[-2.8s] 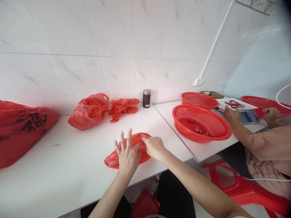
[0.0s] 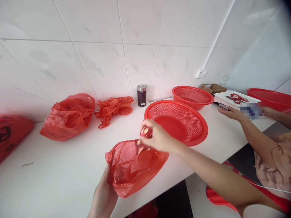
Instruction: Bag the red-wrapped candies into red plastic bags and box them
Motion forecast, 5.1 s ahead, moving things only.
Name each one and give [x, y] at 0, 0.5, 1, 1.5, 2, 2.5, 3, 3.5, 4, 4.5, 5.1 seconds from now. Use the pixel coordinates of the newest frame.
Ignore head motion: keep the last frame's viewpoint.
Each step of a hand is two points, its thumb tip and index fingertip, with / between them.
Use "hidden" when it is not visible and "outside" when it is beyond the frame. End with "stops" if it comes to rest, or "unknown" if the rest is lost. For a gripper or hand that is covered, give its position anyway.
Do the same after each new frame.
small red plastic bag: [134, 167] [128, 169] [128, 171] [124, 174] [124, 172] [128, 173] [112, 174] [99, 161] [105, 178] [96, 189] [107, 176]
handful of red-wrapped candies: [145, 138] [132, 167] [132, 167] [132, 167] [132, 167] [132, 167] [131, 163] hidden hidden hidden hidden
single dark red wrapped candy: [155, 127] [155, 124] [154, 119] [118, 164] [118, 164] [118, 164] hidden hidden hidden hidden hidden
left hand: [110, 162]/[119, 158] [100, 170]/[107, 161] [102, 177]/[98, 165] [97, 185]/[100, 182] [84, 188]/[89, 190] [89, 190]/[93, 191] [45, 179]/[50, 176] outside/[4, 145] [68, 121]/[86, 120] [98, 133]/[99, 154] [96, 147]/[107, 138]
right hand: [142, 138]/[142, 131] [147, 125]/[144, 121] [155, 122]/[152, 121] [135, 177]/[127, 161] [149, 159]/[146, 154] [158, 155]/[156, 152] [152, 128]/[153, 127] [153, 108]/[154, 102] [92, 134]/[82, 134] [109, 157]/[99, 159] [107, 142]/[101, 146]

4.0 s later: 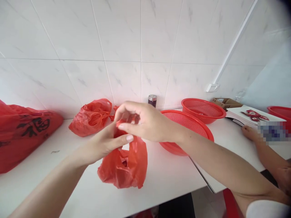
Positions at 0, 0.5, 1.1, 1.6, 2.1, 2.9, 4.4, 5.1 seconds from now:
small red plastic bag: [124, 162] [119, 166] [123, 164] [115, 168] [113, 164] [116, 156] outside outside
left hand: [106, 117]/[113, 118] [121, 129]/[120, 145] [115, 141]/[124, 135] [83, 173]/[89, 173] [104, 155]/[106, 158] [95, 155]/[97, 159] [61, 150]/[58, 147] [142, 161]/[143, 152]
right hand: [124, 125]/[119, 124] [132, 142]/[127, 141] [124, 137]/[120, 140] [138, 140]/[135, 144] [122, 149]/[119, 149] [136, 142]/[135, 144] [134, 144]/[134, 145] [201, 118]/[205, 120]

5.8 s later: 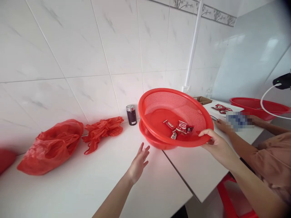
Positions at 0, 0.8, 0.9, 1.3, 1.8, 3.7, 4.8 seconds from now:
small red plastic bag: hidden hidden hidden hidden [99, 117] hidden [99, 204]
red plastic colander basket: [176, 118] [162, 144] [159, 144] stops
handful of red and white wrapped candies: [180, 128] [168, 153] stops
pile of crumpled red plastic bags: [103, 131] [103, 131] [103, 131] [103, 131] [97, 130] [104, 137] [104, 137]
left hand: [143, 149]/[144, 144] [112, 170]/[115, 166] [110, 170]/[111, 166] [105, 170]/[108, 167] [105, 170]/[108, 167] [116, 166]/[120, 154] [81, 184]/[77, 198]
right hand: [197, 141]/[199, 137] [184, 171]/[179, 156] [178, 181]/[170, 163] [98, 141]/[98, 138] [101, 115]/[103, 108] unknown

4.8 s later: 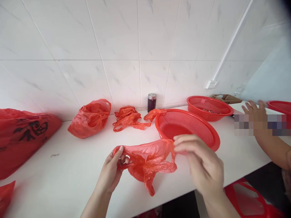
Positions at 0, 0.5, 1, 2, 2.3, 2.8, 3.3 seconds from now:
small red plastic bag: [146, 161] [137, 168] [140, 167] [137, 179] [142, 179] [154, 195] hidden
handful of red and white wrapped candies: [190, 141] [190, 141] [190, 141] [190, 141] [190, 141] [183, 144] [180, 128]
left hand: [125, 147]/[122, 156] [102, 153]/[102, 148] [111, 175]/[123, 162] [115, 190]/[114, 164] [118, 170]/[118, 168] [123, 183]/[124, 169] unknown
right hand: [186, 151]/[173, 152] [161, 173]/[150, 158] [149, 176]/[149, 172] [159, 177]/[146, 163] [185, 142]/[176, 126] [188, 153]/[177, 141] [177, 134]/[177, 130]

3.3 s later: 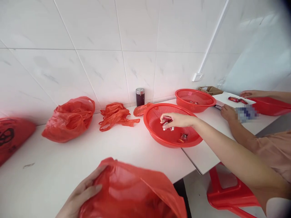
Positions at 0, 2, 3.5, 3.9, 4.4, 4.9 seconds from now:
small red plastic bag: hidden [134, 164] [116, 174] [96, 170] [98, 163] [108, 179]
handful of red and white wrapped candies: [167, 123] [141, 156] [131, 161] hidden hidden hidden

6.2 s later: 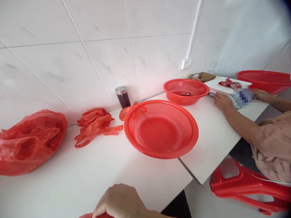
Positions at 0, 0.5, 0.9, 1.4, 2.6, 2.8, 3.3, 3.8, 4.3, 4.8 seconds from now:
small red plastic bag: [95, 216] [100, 206] [100, 203] [99, 194] [92, 204] [93, 208] outside hidden hidden hidden
right hand: outside [128, 167]/[127, 174] [113, 172]/[112, 173] [121, 159]/[119, 160] [119, 166]/[120, 165] [120, 161]/[123, 162] [110, 178]/[117, 178] [108, 182]/[117, 183] [115, 138]/[116, 125] [180, 116]/[179, 112]

